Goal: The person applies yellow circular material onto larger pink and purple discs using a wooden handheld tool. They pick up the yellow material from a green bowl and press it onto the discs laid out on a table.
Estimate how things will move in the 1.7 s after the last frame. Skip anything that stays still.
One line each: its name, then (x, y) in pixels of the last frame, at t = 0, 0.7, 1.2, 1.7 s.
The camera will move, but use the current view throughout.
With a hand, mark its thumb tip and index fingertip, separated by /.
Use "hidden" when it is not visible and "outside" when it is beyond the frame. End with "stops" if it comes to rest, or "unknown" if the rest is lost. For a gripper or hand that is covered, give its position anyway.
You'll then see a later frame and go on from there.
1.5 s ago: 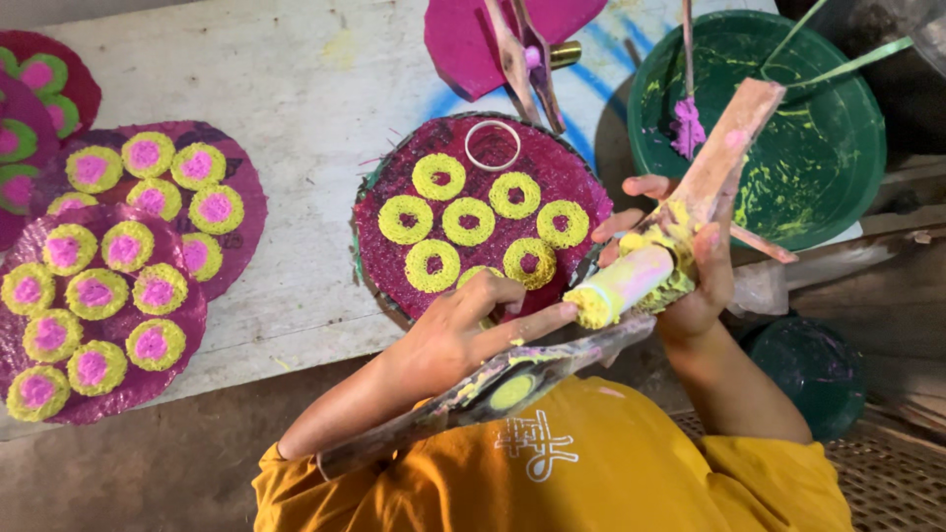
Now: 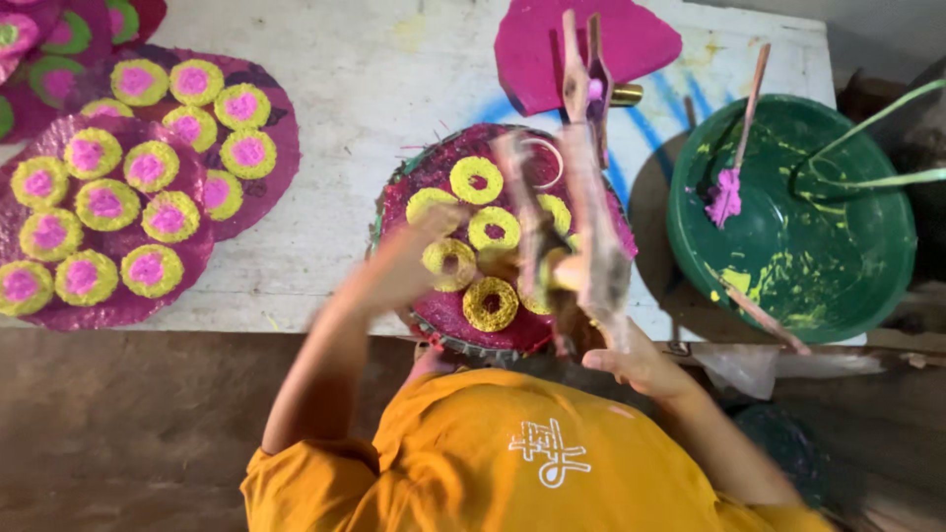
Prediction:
wooden dough press with brass cylinder: (573, 244) (621, 291) (606, 333) (604, 358)
round woven tray with magenta disc and yellow rings: (500, 241) (497, 248) (475, 249) (469, 250)
left hand: (464, 264)/(463, 214) (425, 168)/(436, 172) (383, 280)/(377, 244) (381, 208)/(404, 211)
right hand: (587, 358)/(569, 296) (534, 365)/(553, 316) (507, 385)/(541, 345) (498, 402)/(535, 364)

